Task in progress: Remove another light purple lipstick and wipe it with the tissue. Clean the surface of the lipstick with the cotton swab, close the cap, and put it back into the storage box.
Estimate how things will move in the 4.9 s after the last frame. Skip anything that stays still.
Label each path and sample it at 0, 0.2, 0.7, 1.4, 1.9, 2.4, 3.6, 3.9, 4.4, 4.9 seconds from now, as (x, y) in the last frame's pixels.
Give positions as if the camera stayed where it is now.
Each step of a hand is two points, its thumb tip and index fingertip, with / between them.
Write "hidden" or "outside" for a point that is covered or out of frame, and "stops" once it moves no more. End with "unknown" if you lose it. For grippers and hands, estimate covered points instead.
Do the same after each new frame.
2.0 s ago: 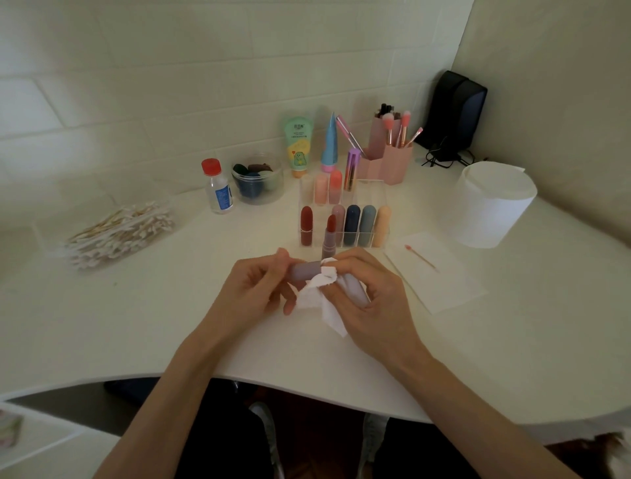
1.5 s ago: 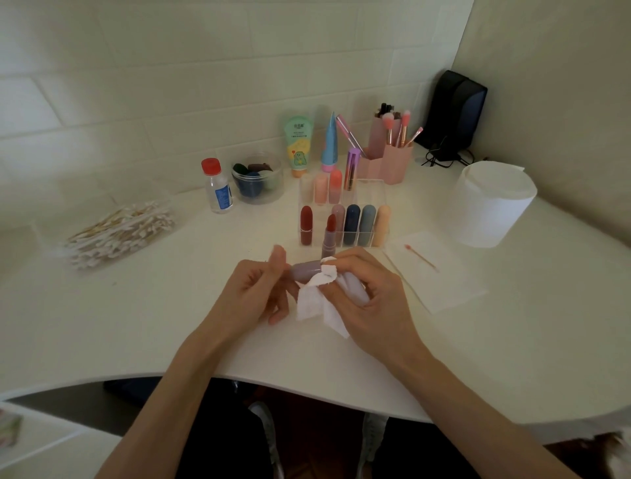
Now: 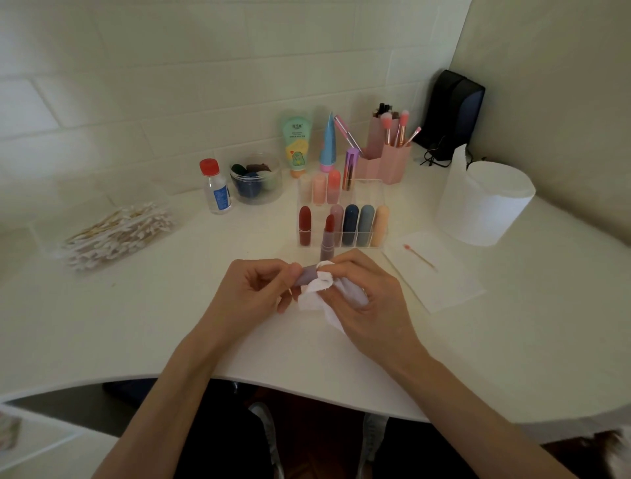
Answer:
light purple lipstick cap: (308, 274) (304, 270) (307, 269) (303, 272) (294, 256) (279, 253) (264, 260) stops
light purple lipstick: (327, 239) (327, 239) (327, 239) (327, 239) (327, 239) (327, 239) (327, 239) (331, 239) (338, 234) (341, 237)
crumpled white tissue: (328, 294) (327, 294) (328, 293) (324, 306) (330, 317) (351, 310) stops
pink-stained cotton swab: (421, 258) (421, 258) (421, 258) (421, 258) (421, 258) (421, 258) (415, 252) (383, 241) (363, 248) (361, 252)
left hand: (297, 267)/(304, 290) (304, 277)/(305, 259) (295, 265)/(300, 250) (296, 280)/(298, 260) (285, 261)/(286, 244) (279, 256)/(277, 243) (334, 247)/(314, 235) (342, 252)/(327, 248) (347, 266)/(339, 254) (346, 267)/(340, 254)
right hand: (322, 279)/(318, 267) (321, 278)/(318, 268) (323, 277)/(322, 270) (318, 280)/(314, 271) (323, 292)/(319, 298) (332, 275)/(332, 272) (428, 258)/(430, 257) (392, 247)/(390, 246) (367, 253)/(366, 249) (362, 258)/(363, 253)

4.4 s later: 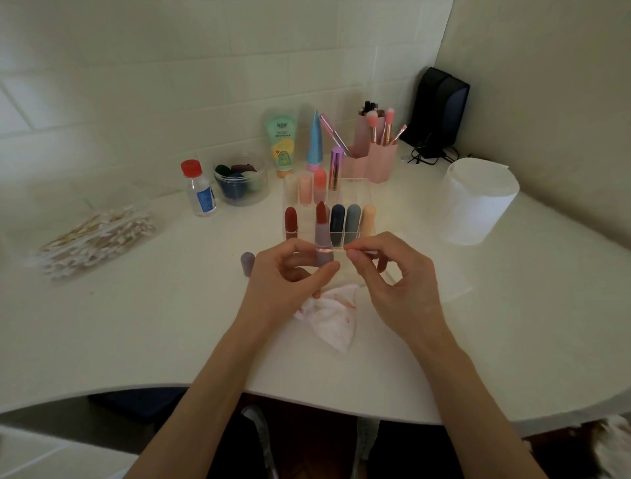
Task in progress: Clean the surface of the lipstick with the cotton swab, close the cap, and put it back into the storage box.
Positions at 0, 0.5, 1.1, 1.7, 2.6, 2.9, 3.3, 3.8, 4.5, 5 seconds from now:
pink-stained cotton swab: (347, 250) (345, 254) (345, 256) (343, 261) stops
right hand: (353, 254)/(352, 250) (348, 259)/(349, 254) (347, 260)/(342, 249) (344, 265)/(338, 254) (344, 263)/(337, 249) (344, 262)/(336, 245) (339, 263)/(332, 250) (338, 265)/(331, 255) (340, 263)/(332, 251) (341, 264)/(335, 252)

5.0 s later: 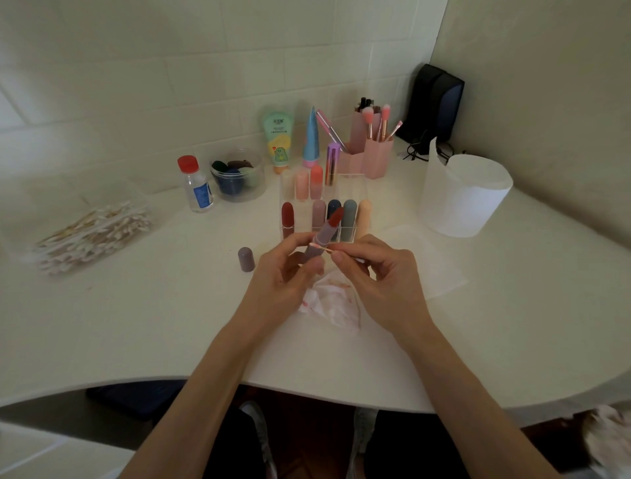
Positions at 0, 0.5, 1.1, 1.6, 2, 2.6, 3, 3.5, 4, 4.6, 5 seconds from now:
light purple lipstick: (324, 234) (320, 228) (320, 235) (315, 244) (314, 235) stops
pink-stained cotton swab: (336, 253) (334, 251) (333, 253) (331, 258) (333, 253) (335, 254) (336, 253) (336, 252) (352, 245) (383, 228) (383, 229)
left hand: (318, 259)/(325, 241) (311, 255)/(310, 237) (312, 256)/(317, 240) (321, 259)/(318, 241) (318, 261)/(316, 241) (316, 257)/(329, 246) (317, 265)/(315, 241) (312, 257)/(325, 244) (308, 258)/(321, 243) (319, 242)/(308, 234) (319, 253)/(309, 241)
right hand: (337, 257)/(331, 246) (337, 256)/(329, 242) (335, 257)/(328, 242) (333, 260)/(325, 247) (335, 258)/(328, 242) (337, 258)/(329, 243) (337, 257)/(330, 243) (338, 255)/(330, 244) (357, 248)/(351, 240) (386, 233)/(379, 224) (385, 232)/(379, 224)

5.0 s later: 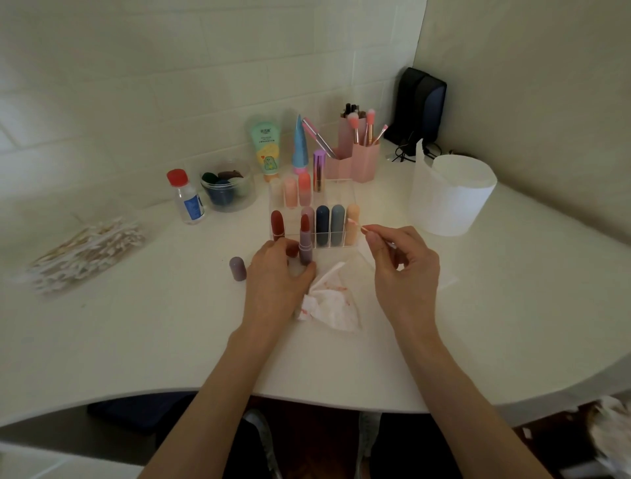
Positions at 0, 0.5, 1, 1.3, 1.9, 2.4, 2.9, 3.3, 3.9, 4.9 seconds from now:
light purple lipstick cap: (238, 269) (236, 265) (267, 273) (269, 279) (265, 276) (265, 278) (269, 280) (261, 276) (260, 272) (274, 248)
pink-stained cotton swab: (370, 232) (346, 239) (309, 273) (304, 277) (292, 290) (306, 273) (300, 278) (293, 286) (332, 250) hidden
left hand: (310, 258)/(300, 247) (244, 269)/(238, 261) (263, 274)/(276, 272) (267, 280)/(279, 276) (263, 279)/(272, 271) (265, 280)/(273, 273) (268, 284)/(278, 278) (261, 278)/(270, 270) (263, 275)/(267, 272) (309, 248)/(297, 231)
right hand: (372, 236)/(366, 227) (348, 242)/(343, 233) (316, 273)/(314, 270) (309, 275)/(308, 273) (299, 286)/(299, 287) (310, 269)/(310, 269) (306, 274)/(304, 273) (298, 281)/(300, 285) (337, 252)/(335, 256) (332, 251)/(332, 240)

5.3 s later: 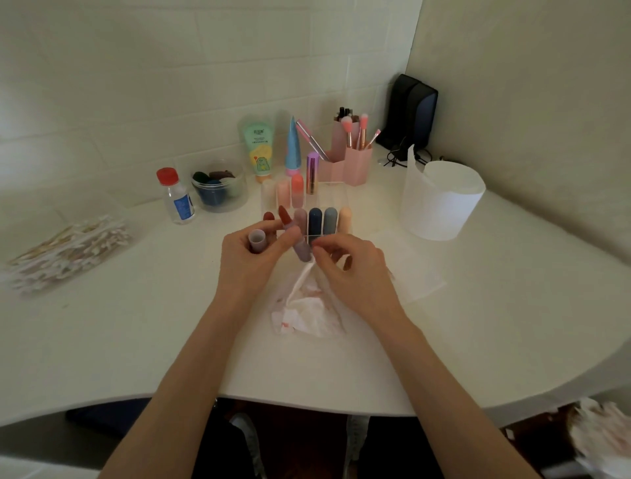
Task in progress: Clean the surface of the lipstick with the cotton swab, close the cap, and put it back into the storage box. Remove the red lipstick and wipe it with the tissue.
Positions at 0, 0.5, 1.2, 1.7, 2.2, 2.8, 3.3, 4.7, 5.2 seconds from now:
light purple lipstick cap: (257, 240) (236, 242) (235, 244) (266, 228) (278, 233) (283, 235) (273, 208) (282, 217) (282, 217)
light purple lipstick: (295, 235) (280, 231) (285, 240) (327, 211) (319, 230) (308, 241) (284, 222) (281, 234) (281, 234)
red lipstick: (270, 242) (270, 242) (270, 242) (270, 242) (270, 242) (270, 242) (270, 242) (289, 252) (308, 240)
red lipstick cap: (269, 217) (269, 217) (269, 217) (269, 217) (269, 217) (269, 217) (269, 217) (257, 241) (243, 262)
left hand: (293, 229)/(290, 223) (272, 223)/(274, 221) (284, 229)/(277, 234) (263, 222)/(274, 204) (277, 229)/(280, 228) (287, 236)/(283, 225) (273, 209)/(272, 191) (248, 237)/(247, 229) (249, 267)/(251, 245)
right hand: (318, 249)/(313, 245) (290, 242)/(283, 240) (281, 257)/(296, 237) (330, 226)/(333, 211) (329, 238)/(327, 218) (308, 251)/(309, 224) (318, 237)/(324, 224) (291, 254)/(294, 243) (310, 247)/(314, 238)

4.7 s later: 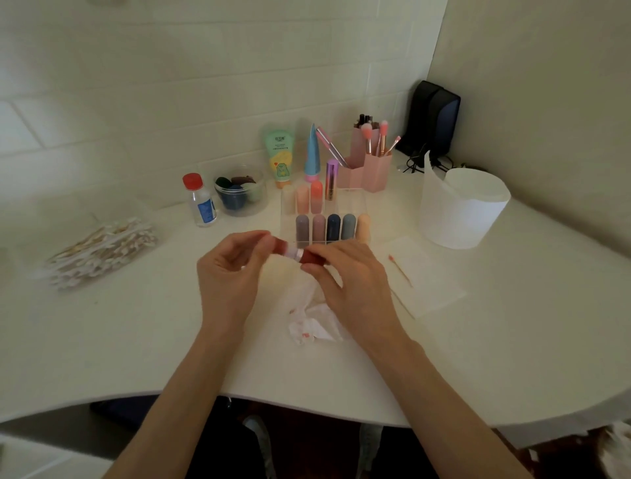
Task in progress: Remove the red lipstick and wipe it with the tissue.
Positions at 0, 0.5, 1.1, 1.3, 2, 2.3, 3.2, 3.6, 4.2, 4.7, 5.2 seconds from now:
crumpled white tissue: (315, 319) (315, 319) (315, 319) (315, 319) (315, 319) (315, 319) (309, 329) (312, 304) (325, 281) (316, 290) (315, 292)
red lipstick: (307, 257) (326, 245) (309, 250) (306, 254) (301, 257) (294, 256) (261, 235) (271, 243) (302, 257) (309, 265) (309, 263)
red lipstick cap: (277, 246) (262, 266) hidden hidden hidden hidden hidden hidden (261, 261) stops
left hand: (268, 241)/(267, 234) (268, 271)/(271, 249) (296, 246)/(301, 238) (292, 244)/(298, 241) (288, 247)/(297, 242) (286, 248)/(298, 246) (271, 241)/(285, 235) (278, 249)/(295, 247) (291, 263)/(314, 275) (298, 267)/(314, 297) (300, 276)/(310, 275)
right hand: (309, 259)/(313, 248) (328, 252)/(332, 244) (310, 259)/(312, 248) (307, 260)/(307, 248) (299, 267)/(308, 252) (312, 255)/(301, 271) (291, 320)/(298, 282) (304, 294)/(309, 284) (329, 276)/(331, 290) (310, 267)/(299, 277) (310, 262)/(297, 269)

